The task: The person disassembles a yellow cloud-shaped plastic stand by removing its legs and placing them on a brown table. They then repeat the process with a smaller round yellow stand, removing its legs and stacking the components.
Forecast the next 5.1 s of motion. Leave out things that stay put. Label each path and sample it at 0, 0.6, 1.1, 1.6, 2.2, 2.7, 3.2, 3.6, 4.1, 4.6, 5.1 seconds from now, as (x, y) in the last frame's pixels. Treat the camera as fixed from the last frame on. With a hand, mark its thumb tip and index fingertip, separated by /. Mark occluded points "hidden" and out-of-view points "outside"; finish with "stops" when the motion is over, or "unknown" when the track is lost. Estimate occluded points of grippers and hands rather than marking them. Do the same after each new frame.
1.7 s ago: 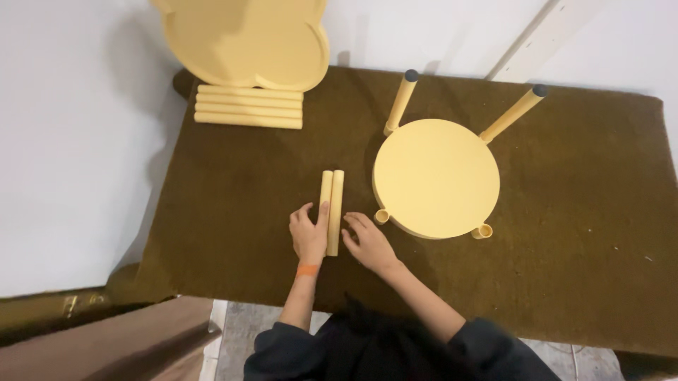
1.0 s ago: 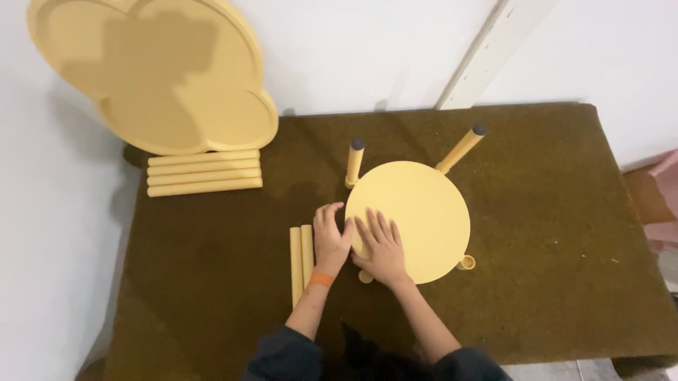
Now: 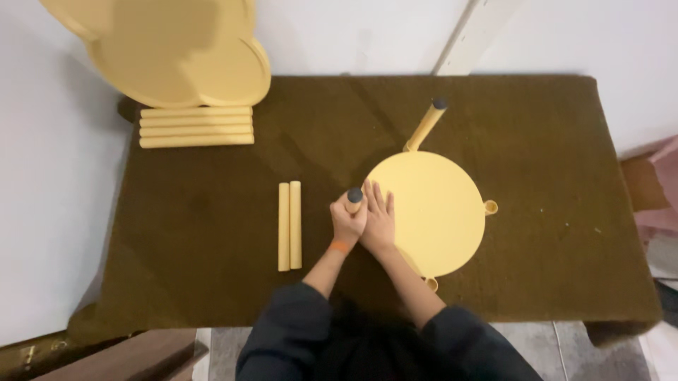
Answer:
round yellow tray with sockets: (424, 214) (425, 215) (423, 213) (423, 213) (423, 213) (418, 212) (410, 219) (410, 222) (413, 220) (417, 218) (417, 216)
short yellow leg with dark cap: (353, 205) (359, 197) (265, 202) (262, 221) (263, 223) (276, 221) stops
short yellow leg with dark cap: (426, 125) (426, 125) (426, 125) (426, 125) (426, 125) (426, 125) (414, 131) (419, 130) (423, 128) (428, 134) (365, 115)
left hand: (365, 198)/(363, 201) (372, 208)/(367, 211) (274, 209)/(262, 201) (258, 229)/(245, 222) (260, 229)/(250, 228) (301, 203)/(293, 196) (417, 158)/(404, 128) (431, 130)/(426, 123) (436, 123)/(430, 129) (435, 137)/(434, 136) (375, 115)/(366, 122)
right hand: (355, 217)/(360, 192) (350, 223)/(361, 198) (337, 233)/(337, 218) (270, 258)/(285, 223) (267, 255)/(285, 220) (337, 230)/(338, 216) (391, 189)/(421, 163) (393, 178)/(421, 153) stops

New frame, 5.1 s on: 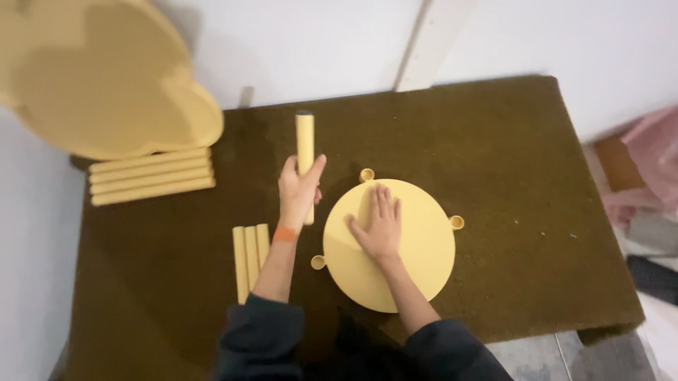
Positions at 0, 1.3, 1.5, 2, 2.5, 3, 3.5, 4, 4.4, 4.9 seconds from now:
round yellow tray with sockets: (389, 246) (371, 268) (371, 259) (175, 267) (89, 300) (93, 309) (61, 333) stops
short yellow leg with dark cap: (306, 166) (157, 328) (145, 325) (145, 325) (145, 325) (155, 307) hidden hidden hidden hidden
bunch of short yellow legs: (257, 260) (257, 260) (257, 260) (253, 260) (249, 259) (239, 261) (214, 265) (191, 272) (119, 306) (136, 297)
left hand: (319, 163)/(312, 169) (188, 312)/(190, 292) (187, 315)/(184, 298) (58, 350)/(114, 308) (98, 361)/(74, 348) (95, 352)/(115, 353) (96, 365)/(113, 368) (147, 341)/(160, 331) (125, 302)/(146, 282) (160, 286)/(160, 270)
right hand: (351, 217)/(376, 187) (292, 294)/(286, 279) (326, 293)/(330, 277) (244, 311)/(234, 264) (196, 293)/(222, 256) (200, 299)/(232, 256) (193, 294)/(220, 263) (174, 292)/(200, 259) (117, 326)/(143, 284) (155, 307)/(171, 266)

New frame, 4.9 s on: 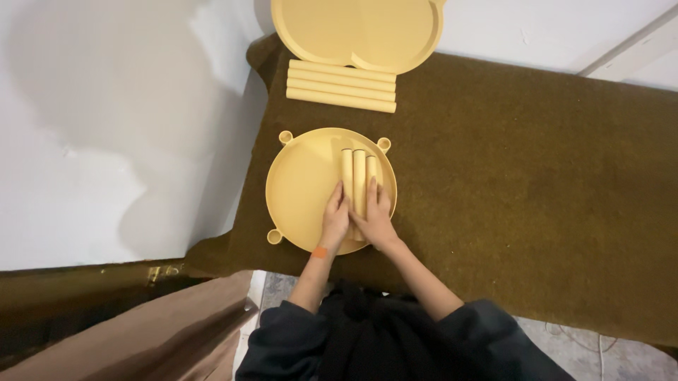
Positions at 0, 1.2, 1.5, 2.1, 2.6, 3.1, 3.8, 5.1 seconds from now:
yellow cloud-shaped tray: (358, 21) (358, 21) (358, 21) (358, 21) (358, 21) (358, 21) (358, 21) outside
bunch of short yellow legs: (359, 193) (365, 226) (360, 231) (353, 219) (388, 225) stops
bunch of long yellow tubes: (341, 87) (356, 99) (354, 110) (343, 97) (319, 190) (321, 177) (345, 223) (345, 223)
left hand: (347, 196)/(341, 183) (351, 115)/(365, 79) (358, 118)/(362, 89) (361, 106)/(345, 88) (335, 177)/(311, 168) (321, 183)/(304, 159) (272, 198)/(255, 186) (319, 75)/(309, 59)
right hand: (351, 211)/(376, 177) (352, 192)/(355, 166) (350, 195)/(354, 169) (343, 195)/(351, 166) (340, 199)/(340, 178) (336, 202)/(336, 176) (392, 183)/(394, 167) (457, 92)/(472, 81)

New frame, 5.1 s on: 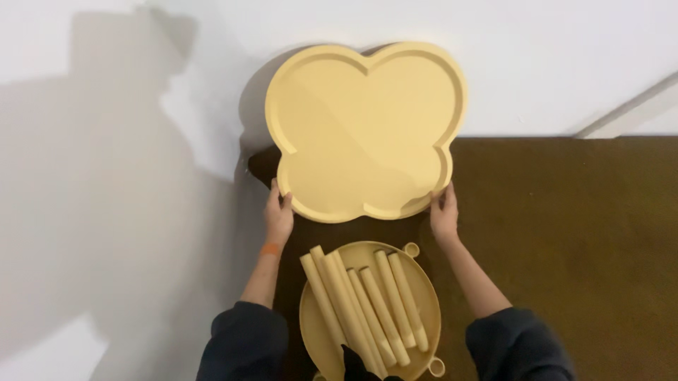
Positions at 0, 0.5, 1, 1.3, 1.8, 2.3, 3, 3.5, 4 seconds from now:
round yellow tray with sockets: (370, 316) (370, 316) (370, 316) (370, 316) (370, 316) (367, 337) (358, 254) (362, 183) (364, 189)
yellow cloud-shaped tray: (366, 132) (369, 175) (366, 203) (368, 211) (365, 201) stops
bunch of short yellow legs: (390, 307) (390, 307) (390, 307) (390, 307) (390, 307) (387, 329) (378, 249) (382, 182) (386, 183)
bunch of long yellow tubes: (343, 312) (343, 312) (343, 312) (343, 312) (343, 312) (341, 335) (327, 249) (340, 181) (349, 186)
left hand: (289, 193)/(277, 178) (291, 220)/(286, 205) (291, 233)/(288, 223) (293, 239)/(286, 228) (285, 263)/(275, 255) (302, 378)/(295, 355) (283, 286)/(284, 266) (297, 191)/(300, 176) (306, 199)/(300, 181)
right hand: (433, 191)/(446, 177) (435, 222)/(440, 211) (438, 237)/(441, 227) (439, 239)/(447, 228) (430, 270)/(440, 261) (444, 367)/(442, 340) (438, 280)/(442, 257) (425, 197)/(429, 185) (423, 196)/(428, 182)

